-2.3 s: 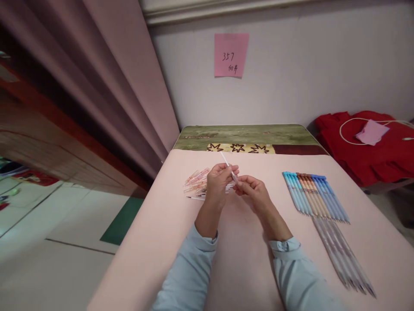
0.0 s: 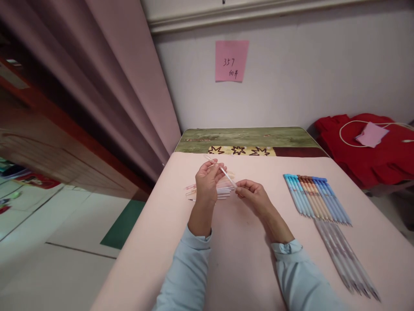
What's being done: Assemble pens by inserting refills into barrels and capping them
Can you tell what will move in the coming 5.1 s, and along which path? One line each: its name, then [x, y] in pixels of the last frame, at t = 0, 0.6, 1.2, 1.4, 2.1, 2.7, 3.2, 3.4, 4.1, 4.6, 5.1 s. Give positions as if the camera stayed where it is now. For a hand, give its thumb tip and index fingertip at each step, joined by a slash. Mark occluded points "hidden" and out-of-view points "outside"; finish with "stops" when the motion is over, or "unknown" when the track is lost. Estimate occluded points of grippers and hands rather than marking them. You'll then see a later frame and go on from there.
white pen refill: [228, 177] [237, 174] hidden hidden hidden hidden hidden hidden hidden hidden hidden
translucent lower pen barrel: [235, 186] [242, 178] [243, 176] [241, 177] [239, 177] [241, 177] [238, 177] [233, 174] [335, 246] [330, 263] [331, 267]
pink patterned upper pen barrel: [214, 162] [224, 164] [221, 165] [222, 163] [221, 162] [224, 163] [223, 162] [220, 160] [309, 200] [312, 224] [315, 232]
left hand: [220, 162]/[216, 162] [234, 166]/[228, 166] [231, 165]/[224, 166] [231, 164]/[224, 165] [231, 165]/[225, 166] [233, 166]/[228, 165] [234, 166]/[229, 164] [233, 165]/[226, 163] [343, 217]/[319, 207] [341, 243]/[325, 227] [227, 168]/[220, 166]
right hand: [236, 189]/[235, 188] [243, 178]/[244, 177] [240, 177]/[243, 176] [239, 178]/[243, 178] [241, 177]/[242, 181] [247, 172]/[240, 185] [243, 173]/[237, 185] [234, 178]/[237, 178] [228, 185]/[225, 186] [214, 197]/[213, 199] [224, 194]/[220, 197]

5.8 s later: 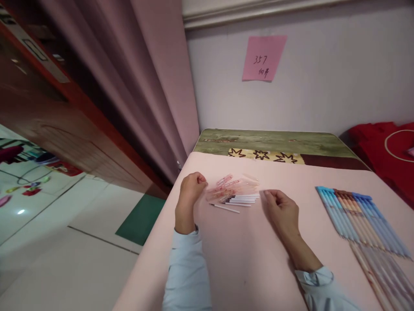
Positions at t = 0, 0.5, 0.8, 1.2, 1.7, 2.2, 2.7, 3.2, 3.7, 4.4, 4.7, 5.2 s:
white pen refill: [225, 208] [225, 208] [225, 208] [225, 208] [236, 214] [242, 167] [242, 170] [250, 171] [269, 179] [273, 175] [274, 175] [254, 184]
translucent lower pen barrel: hidden [250, 176] [248, 175] [285, 193] [282, 183] [274, 186] [269, 187] [270, 187] [272, 185] [273, 188] [275, 186] [264, 193]
pink patterned upper pen barrel: hidden hidden hidden hidden hidden hidden hidden hidden hidden [219, 191] [219, 189] [240, 167]
left hand: [205, 185]/[206, 184] [202, 185]/[203, 183] [201, 185]/[202, 184] [230, 201]/[236, 201] [231, 209]/[238, 215] [244, 161]/[240, 159] [241, 162]/[238, 161] [252, 164]/[245, 163] [263, 180]/[257, 168] [212, 200]/[213, 197] [212, 199]/[213, 197] [245, 168]/[244, 168]
right hand: [267, 192]/[265, 195] [253, 175]/[253, 175] [254, 175]/[254, 177] [285, 195]/[286, 193] [286, 185]/[277, 184] [278, 187]/[271, 185] [272, 189]/[267, 189] [272, 189]/[267, 186] [271, 189]/[269, 186] [274, 189]/[270, 187] [274, 188]/[271, 186] [265, 195]/[260, 197]

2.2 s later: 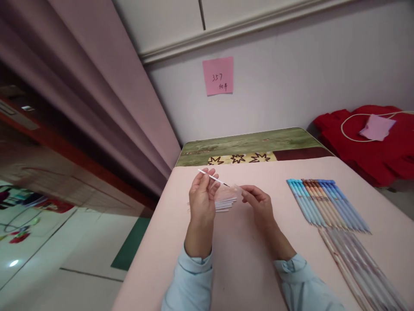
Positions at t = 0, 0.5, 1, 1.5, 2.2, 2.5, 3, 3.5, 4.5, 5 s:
white pen refill: [212, 177] [214, 179] [219, 180] [239, 183] [243, 179] [243, 179] [227, 191] [230, 188] [232, 187] [227, 191]
translucent lower pen barrel: [241, 190] [236, 192] [237, 192] [240, 190] [243, 191] [243, 190] [232, 199] [235, 196] [241, 192] [236, 197]
pink patterned upper pen barrel: hidden hidden hidden hidden [198, 203] [195, 202] [209, 177] [210, 178] [211, 183] [210, 182]
left hand: [208, 173]/[206, 171] [207, 174]/[206, 172] [215, 174]/[213, 173] [227, 187]/[223, 177] [192, 214]/[193, 211] [190, 213]/[190, 211] [212, 178]/[213, 178] [214, 177]/[211, 180] [212, 179]/[211, 180] [211, 176]/[215, 179]
right hand: [243, 191]/[239, 189] [237, 194]/[236, 194] [237, 193]/[235, 191] [238, 194]/[238, 191] [242, 193]/[242, 191] [241, 192]/[241, 190] [232, 200]/[231, 203] [235, 198]/[233, 200] [241, 194]/[239, 193] [233, 198]/[236, 194]

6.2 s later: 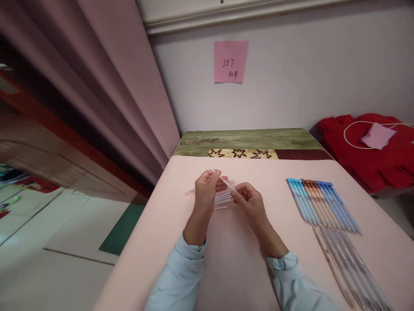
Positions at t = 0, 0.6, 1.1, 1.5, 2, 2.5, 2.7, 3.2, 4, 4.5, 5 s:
translucent lower pen barrel: [235, 191] [233, 189] [232, 189] [233, 190] [235, 190] [350, 273] [340, 264] [331, 270] [338, 288] stops
pink patterned upper pen barrel: [217, 175] [218, 174] [218, 174] [219, 175] [218, 173] [326, 222] [323, 224] [316, 231] [318, 244] stops
left hand: [222, 170]/[220, 175] [223, 170]/[222, 175] [224, 171]/[222, 175] [225, 171]/[223, 175] [221, 168]/[219, 171] [345, 227]/[323, 232] [339, 226]/[324, 231] [316, 231]/[315, 240] [339, 237]/[328, 234] [183, 179]/[182, 180] [191, 205]/[192, 204]
right hand: [233, 191]/[235, 193] [237, 187]/[231, 196] [234, 190]/[232, 193] [236, 188]/[231, 198] [232, 190]/[230, 192] [239, 192]/[238, 192] [231, 191]/[231, 191] [227, 190]/[226, 191] [232, 193]/[228, 194] [243, 188]/[239, 190] [244, 188]/[242, 189]

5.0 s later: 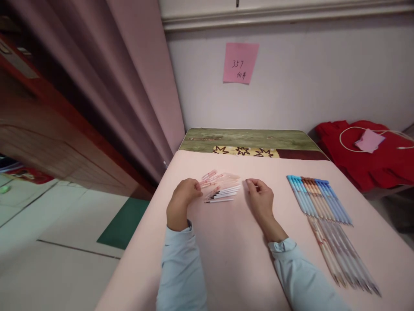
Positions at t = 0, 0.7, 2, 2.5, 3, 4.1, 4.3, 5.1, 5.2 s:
white pen refill: [220, 200] [220, 200] [215, 184] [177, 160] [182, 159] [174, 162] [171, 165] [192, 162] [200, 162]
translucent lower pen barrel: hidden hidden hidden [233, 177] [240, 171] [236, 174] [242, 172] [240, 168] [244, 167]
left hand: [198, 196]/[199, 195] [209, 198]/[206, 195] [219, 179]/[220, 180] [183, 157]/[182, 160] [189, 157]/[186, 160] [180, 158]/[179, 162] [177, 160]/[176, 162] [197, 159]/[195, 161] [204, 159]/[201, 162]
right hand: [249, 181]/[247, 183] [236, 192]/[235, 192] [246, 182]/[243, 182] [241, 177]/[239, 177] [247, 173]/[246, 174] [243, 173]/[241, 173] [245, 173]/[242, 172] [247, 171]/[247, 170] [248, 170]/[249, 170]

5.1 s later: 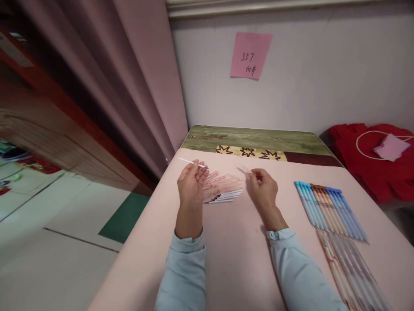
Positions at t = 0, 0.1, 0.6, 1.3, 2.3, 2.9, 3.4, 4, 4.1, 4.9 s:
white pen refill: [193, 162] [202, 163] [225, 166] [221, 191] [223, 187] [244, 188] [263, 183] [262, 183] [263, 183] [242, 189]
translucent lower pen barrel: [244, 171] [249, 170] [257, 199] [248, 200] [245, 199] [249, 199] [261, 195] [261, 194] [261, 193] [250, 198]
left hand: [199, 160]/[196, 162] [206, 161]/[203, 163] [232, 167]/[227, 167] [224, 190]/[222, 192] [227, 187]/[225, 189] [221, 187]/[219, 182] [207, 198]/[208, 195] [211, 192]/[207, 191] [210, 189]/[205, 188] [202, 182]/[198, 180]
right hand: [251, 174]/[251, 173] [252, 174]/[254, 173] [264, 206]/[261, 200] [255, 203]/[252, 199] [248, 201]/[246, 198] [248, 201]/[246, 197] [262, 195]/[260, 192] [261, 195]/[258, 193] [262, 195]/[257, 194] [255, 198]/[250, 201]

